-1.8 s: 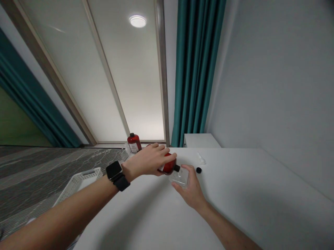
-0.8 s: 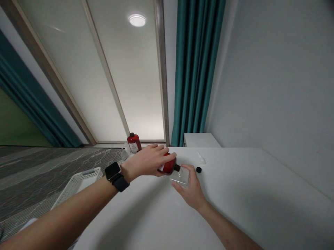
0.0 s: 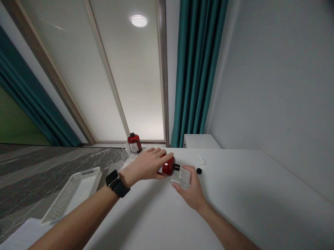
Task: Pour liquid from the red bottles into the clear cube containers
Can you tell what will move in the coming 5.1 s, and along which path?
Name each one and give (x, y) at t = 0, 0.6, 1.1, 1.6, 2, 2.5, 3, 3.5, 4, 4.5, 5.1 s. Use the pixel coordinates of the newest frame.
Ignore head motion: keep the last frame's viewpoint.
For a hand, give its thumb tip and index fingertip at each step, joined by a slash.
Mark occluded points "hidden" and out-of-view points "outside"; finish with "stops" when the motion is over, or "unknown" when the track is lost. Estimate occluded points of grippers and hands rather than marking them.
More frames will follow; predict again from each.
red bottle with white label: (165, 165) (164, 167) (163, 170) (160, 173) (161, 174) (160, 173) (160, 173) (160, 174) (160, 174) (164, 174) (166, 178)
clear cube container: (181, 178) (180, 177) (181, 175) (181, 171) stops
black bottle cap: (199, 171) (199, 171) (199, 171) (199, 171) (199, 171) (199, 171) (199, 171) (199, 171) (200, 167) (189, 161) (173, 169)
left hand: (167, 173)/(173, 157) (167, 177)/(167, 156) (168, 178)/(163, 160) (166, 176)/(160, 160) (165, 176)/(160, 160) (165, 176)/(160, 160) (164, 176)/(160, 160) (164, 176)/(160, 161) (164, 177)/(160, 161) (169, 183)/(164, 163) (171, 188)/(167, 164)
right hand: (175, 182)/(183, 167) (175, 182)/(183, 168) (176, 181)/(184, 167) (177, 177)/(184, 161) (178, 173)/(184, 158) (177, 174)/(187, 155) (189, 172)/(192, 154) (199, 172)/(197, 162) (200, 170)/(197, 163) (192, 164)/(188, 159) (178, 173)/(178, 169)

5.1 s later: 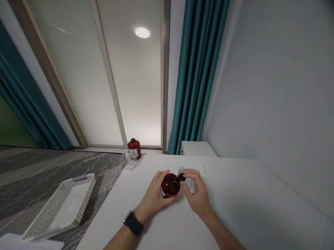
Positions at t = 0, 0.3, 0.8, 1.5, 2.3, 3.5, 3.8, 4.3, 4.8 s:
red bottle with white label: (170, 185) (170, 185) (171, 185) (173, 185) (171, 188) (170, 187) (170, 187) (170, 188) (174, 192)
black bottle cap: (182, 177) (178, 180) (182, 179) (184, 180) (186, 186) (184, 185) (183, 186) (184, 187) hidden
left hand: (175, 196)/(171, 172) (175, 195)/(171, 172) (174, 200)/(171, 177) (174, 199)/(171, 175) (171, 201)/(172, 177) (170, 199)/(170, 175) (170, 199)/(170, 176) (170, 200)/(171, 177) (174, 204)/(174, 179)
right hand: (183, 181)/(183, 177) (180, 184)/(179, 181) (184, 183)/(184, 181) (186, 182)/(181, 177) (185, 187)/(182, 181) (183, 188)/(182, 172) (182, 188)/(177, 174) (183, 187)/(179, 173) (188, 185)/(181, 174)

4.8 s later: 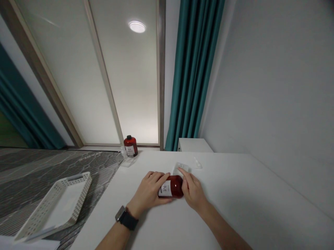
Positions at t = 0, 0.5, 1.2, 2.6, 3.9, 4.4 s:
red bottle with white label: (171, 187) (173, 186) (174, 184) (166, 186) (153, 162) (154, 162)
black bottle cap: hidden hidden hidden (167, 166) (154, 151) (154, 150)
left hand: (170, 198)/(171, 174) (173, 197)/(172, 175) (175, 195)/(171, 174) (166, 185)/(163, 166) (153, 173)/(148, 159) (166, 182)/(169, 173)
right hand: (185, 179)/(177, 169) (188, 179)/(180, 169) (187, 177)/(182, 172) (177, 184)/(176, 169) (181, 180)/(181, 164) (190, 171)/(185, 167)

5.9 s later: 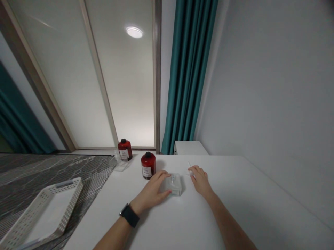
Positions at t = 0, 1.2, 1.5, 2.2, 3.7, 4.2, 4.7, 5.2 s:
white pump dispenser top: (191, 169) (188, 174) (184, 174) (177, 176) (176, 179) stops
right hand: (193, 176)/(188, 171) (194, 172)/(185, 172) (188, 172)/(182, 173) (180, 171)/(175, 174) (175, 181)/(172, 173) (178, 185)/(174, 167) stops

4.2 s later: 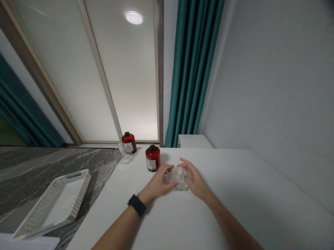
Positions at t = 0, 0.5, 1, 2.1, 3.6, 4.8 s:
right hand: (184, 178)/(180, 160) (186, 178)/(182, 159) (186, 179)/(181, 159) (183, 177)/(182, 159) (179, 177)/(177, 163) (179, 179)/(176, 169)

